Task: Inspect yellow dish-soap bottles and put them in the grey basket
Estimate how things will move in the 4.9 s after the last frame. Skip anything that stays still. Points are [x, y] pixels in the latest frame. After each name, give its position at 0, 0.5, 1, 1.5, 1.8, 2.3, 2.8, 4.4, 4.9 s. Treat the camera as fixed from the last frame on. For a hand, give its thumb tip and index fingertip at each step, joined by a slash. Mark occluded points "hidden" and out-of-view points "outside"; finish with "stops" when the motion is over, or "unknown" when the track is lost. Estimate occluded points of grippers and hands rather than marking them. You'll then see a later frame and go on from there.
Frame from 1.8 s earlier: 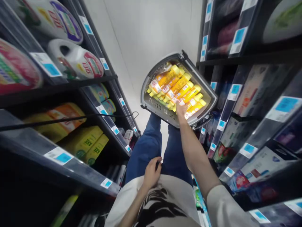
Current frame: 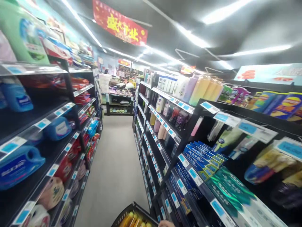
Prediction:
packaged toothbrush: hidden hidden [131, 213] [123, 208] [119, 197] [115, 197] [101, 200] [198, 171] [217, 144]

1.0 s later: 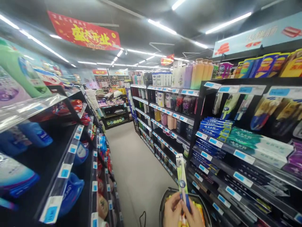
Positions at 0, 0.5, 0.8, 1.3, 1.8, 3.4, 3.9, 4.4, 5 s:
packaged toothbrush: [182, 182] [178, 177] [171, 172] [169, 173] [163, 177] [220, 134] [226, 110] [226, 108] hidden
left hand: [182, 200]/[182, 195] [176, 207]/[175, 193] [171, 204]/[169, 192] [169, 203]/[168, 195] [169, 204]/[172, 191] unknown
right hand: [181, 206]/[180, 201] [177, 202]/[173, 193] [173, 200]/[170, 192] [172, 200]/[170, 195] [170, 213]/[168, 209] [223, 144]/[223, 147] [228, 117]/[229, 120] [226, 116]/[225, 119] [204, 190]/[206, 191]

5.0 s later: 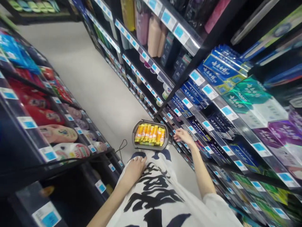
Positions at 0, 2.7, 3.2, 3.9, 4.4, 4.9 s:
yellow dish-soap bottle: hidden hidden [175, 149] [213, 177] [216, 187] [216, 186]

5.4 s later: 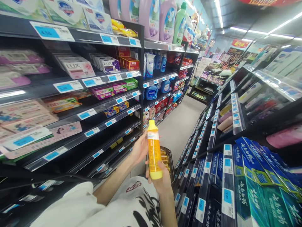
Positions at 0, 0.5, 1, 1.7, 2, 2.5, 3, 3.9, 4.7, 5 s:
yellow dish-soap bottle: [154, 150] [160, 149] [159, 150] [159, 150] [159, 151] [163, 151] [162, 151] stops
left hand: [149, 131]/[156, 129] [156, 136]/[155, 125] [156, 136]/[155, 125] [157, 135]/[154, 125] [157, 139]/[155, 125] [162, 150]/[157, 126] [160, 149]/[156, 126] stops
right hand: [158, 160]/[153, 157] [166, 158]/[154, 159] [166, 158]/[154, 157] [166, 159]/[154, 161] [166, 159]/[154, 161] [169, 160]/[158, 162] [168, 160]/[156, 159] [166, 160]/[155, 160] stops

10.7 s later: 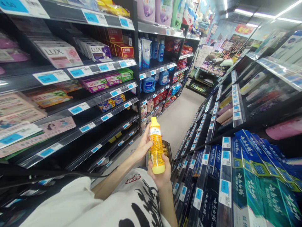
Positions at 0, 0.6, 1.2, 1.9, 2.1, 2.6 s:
yellow dish-soap bottle: [156, 146] [156, 145] [155, 149] [156, 153] [152, 152] [145, 151]
left hand: [156, 140]/[149, 123] [157, 141]/[151, 123] [157, 134]/[158, 130] [153, 130]/[158, 131] [156, 132]/[156, 130] [150, 154]/[151, 143]
right hand: [162, 153]/[152, 154] [161, 153]/[152, 153] [159, 155]/[149, 156] [160, 155]/[147, 157] [150, 158]/[147, 156] [141, 166]/[145, 160]

